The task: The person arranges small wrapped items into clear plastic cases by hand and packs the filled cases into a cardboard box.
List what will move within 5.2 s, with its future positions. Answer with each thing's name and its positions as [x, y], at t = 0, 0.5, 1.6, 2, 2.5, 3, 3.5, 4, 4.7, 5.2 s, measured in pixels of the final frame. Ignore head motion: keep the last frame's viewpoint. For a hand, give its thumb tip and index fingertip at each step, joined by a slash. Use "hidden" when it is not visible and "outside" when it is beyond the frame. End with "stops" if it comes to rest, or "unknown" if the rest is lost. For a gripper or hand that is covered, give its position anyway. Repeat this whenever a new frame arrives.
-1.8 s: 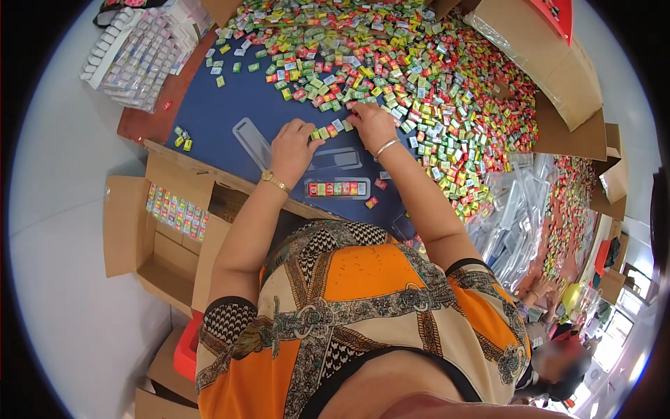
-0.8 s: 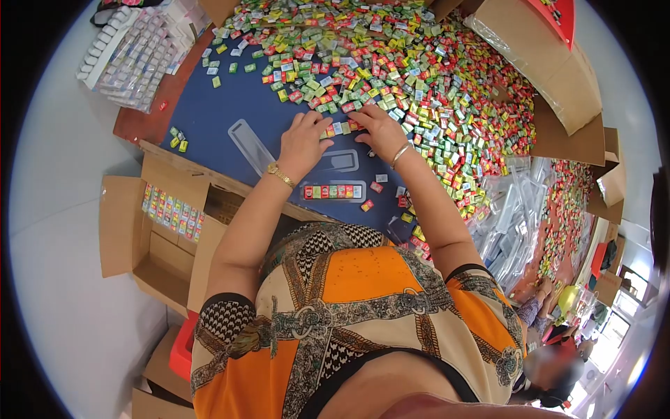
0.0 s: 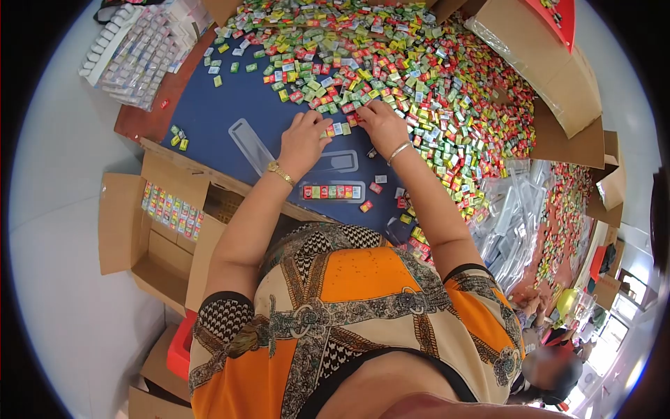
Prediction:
clear plastic tray: [332, 162] [332, 162] [332, 162] [332, 162] [332, 162] [324, 168] [330, 194] stops
clear plastic tray: [250, 146] [250, 146] [250, 146] [250, 146] [250, 146] [250, 146] [252, 144] [254, 132] [272, 126] [280, 123]
row of yellow, red and blue wrapped candies: [337, 130] [337, 129] [337, 130] [330, 138] [324, 164] [324, 168] [328, 194] stops
left hand: [327, 142]/[330, 123] [326, 142]/[331, 124] [319, 143]/[322, 125] [317, 150]/[321, 133] [300, 180]/[302, 164] [297, 186]/[302, 160] [266, 170]/[253, 155] [257, 148]/[247, 141] [276, 144]/[270, 138] [280, 142]/[275, 136]
right hand: [361, 125]/[360, 112] [373, 151]/[371, 139] [362, 137]/[357, 118] [347, 148]/[340, 131] [352, 169]/[349, 156] [359, 179]/[352, 161] [342, 181]/[345, 165] [260, 166]/[267, 157] [276, 160]/[280, 158] [282, 157]/[283, 157]

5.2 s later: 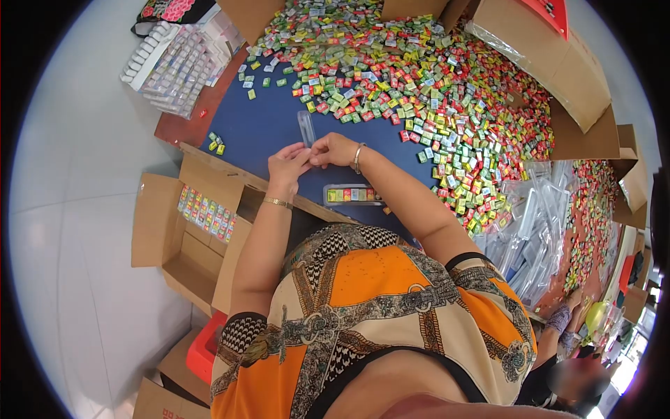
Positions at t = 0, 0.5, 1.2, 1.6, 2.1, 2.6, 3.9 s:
clear plastic tray: [307, 131] [274, 152] stops
left hand: [307, 148]/[303, 144] [272, 161]/[263, 150] [333, 136]/[333, 125] [324, 137]/[320, 127] [336, 140]/[327, 131] [334, 137]/[331, 121] [317, 144]/[317, 130]
right hand: [309, 162]/[311, 162] [350, 160]/[352, 158] [361, 128]/[358, 116] [357, 137]/[353, 124] [348, 114]/[347, 110] [345, 126]/[348, 122] [362, 129]/[359, 121]

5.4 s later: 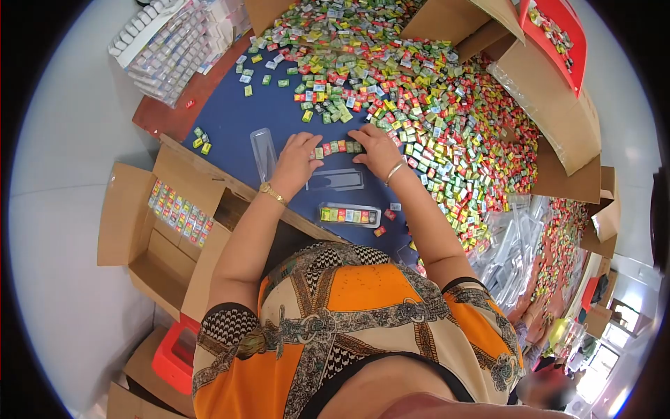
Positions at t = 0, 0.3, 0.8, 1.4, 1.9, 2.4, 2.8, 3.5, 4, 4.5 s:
clear plastic tray: [334, 180] [334, 180] [334, 180] [348, 200] [349, 216] stops
clear plastic tray: hidden hidden hidden hidden hidden hidden hidden [313, 147] [338, 176] [338, 176]
clear plastic tray: [265, 158] [265, 158] [265, 158] [265, 158] [265, 158] [286, 146] [303, 142] [304, 147] [269, 162] [269, 162]
row of red and green wrapped candies: [337, 148] [337, 148] [337, 181] [348, 200] [347, 217] stops
left hand: [319, 162]/[321, 139] [327, 161]/[330, 142] [315, 195]/[318, 180] [324, 213]/[329, 189] [271, 168]/[253, 153] [286, 160]/[287, 156] [307, 156]/[304, 149] [309, 158]/[304, 151] [297, 148]/[296, 134] [327, 158]/[330, 144]
right hand: [357, 157]/[353, 137] [351, 158]/[344, 142] [358, 189]/[355, 175] [372, 212]/[369, 193] [340, 194]/[342, 181] [289, 177]/[297, 170] [309, 169]/[312, 168] [319, 169]/[318, 169] [354, 149]/[353, 142] [361, 148]/[360, 135]

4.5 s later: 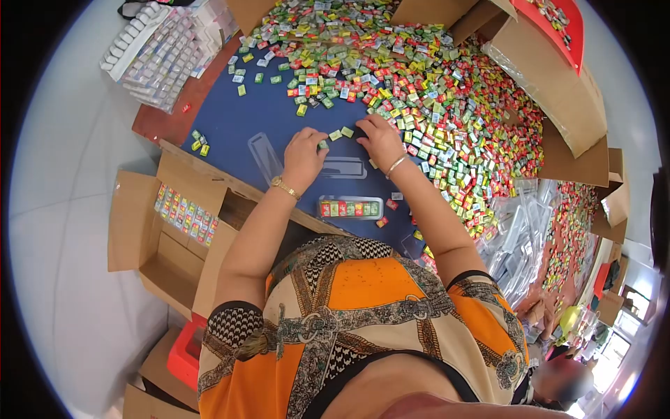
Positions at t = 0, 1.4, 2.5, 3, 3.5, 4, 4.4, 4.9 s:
row of green wrapped candies: [335, 135] [323, 132] [324, 136] [324, 137] [324, 137] [317, 140] stops
left hand: [325, 151]/[326, 136] [300, 134]/[296, 124] [322, 142]/[318, 127] [297, 110]/[297, 98] [294, 138]/[290, 130] [300, 161]/[296, 138] [309, 154]/[310, 131] [314, 154]/[313, 135]
right hand: [358, 138]/[356, 126] [332, 123]/[335, 114] [336, 125]/[342, 118] [335, 109]/[334, 100] [351, 129]/[344, 116] [340, 140]/[328, 119] [338, 143]/[326, 122] [334, 147]/[326, 128]

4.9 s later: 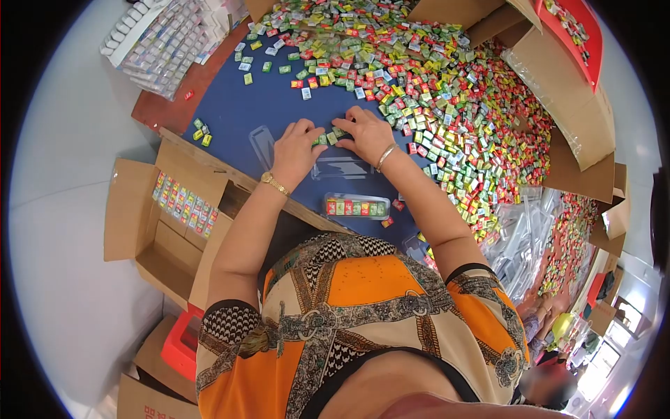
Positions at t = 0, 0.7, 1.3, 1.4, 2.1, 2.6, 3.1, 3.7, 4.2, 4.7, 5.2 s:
clear plastic tray: [343, 167] [343, 167] [343, 167] [343, 167] [345, 171] [355, 205] stops
clear plastic tray: [267, 153] [267, 153] [267, 153] [267, 153] [267, 153] [267, 153] [273, 139] [344, 165] [361, 177] stops
row of green wrapped candies: [329, 137] [328, 136] [341, 164] [343, 169] [345, 171] [354, 207] stops
row of pale green and pink wrapped candies: hidden hidden hidden hidden hidden hidden hidden hidden hidden [372, 139] [353, 139]
left hand: [322, 149]/[322, 130] [312, 152]/[316, 131] [325, 174]/[330, 157] [327, 180]/[332, 164] [328, 187]/[330, 164] [324, 209]/[321, 187] [278, 147]/[273, 147] [321, 158]/[316, 145] [385, 146]/[384, 135] [367, 142]/[360, 134] [348, 146]/[343, 133]
right hand: [343, 143]/[336, 123] [350, 142]/[338, 123] [360, 166]/[353, 155] [363, 173]/[358, 163] [373, 182]/[372, 166] [383, 215]/[388, 200] [290, 171]/[295, 160] [370, 175]/[371, 169] [405, 155]/[409, 147] [377, 148]/[383, 138] [361, 137]/[370, 132]

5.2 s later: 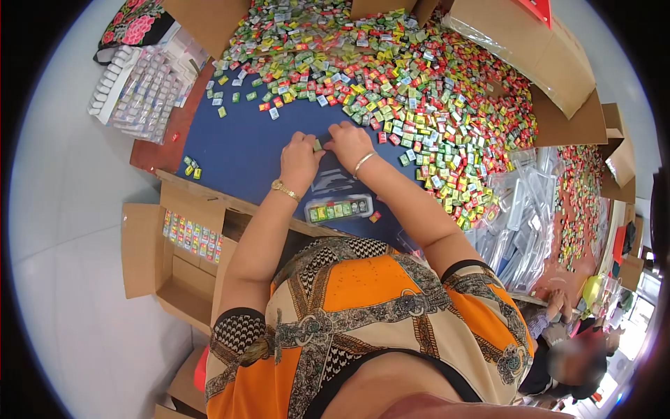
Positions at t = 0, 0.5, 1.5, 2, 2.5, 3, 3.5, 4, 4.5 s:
row of pale green and pink wrapped candies: [322, 145] [335, 145] [338, 144] [338, 144] [338, 144] [338, 144] [339, 144] [336, 145] [331, 146]
left hand: [321, 152]/[314, 141] [331, 157]/[325, 140] [350, 122]/[352, 109] [315, 142]/[310, 131] [316, 132]/[313, 124] [305, 122]/[306, 117] [300, 159]/[300, 147] [313, 166]/[314, 147] [325, 159]/[323, 141]
right hand: [331, 141]/[339, 134] [355, 141]/[353, 129] [368, 130]/[369, 126] [365, 136]/[366, 131] [356, 124]/[356, 117] [372, 137]/[368, 129] [364, 143]/[361, 127] [364, 141]/[356, 124] [351, 147]/[340, 137]

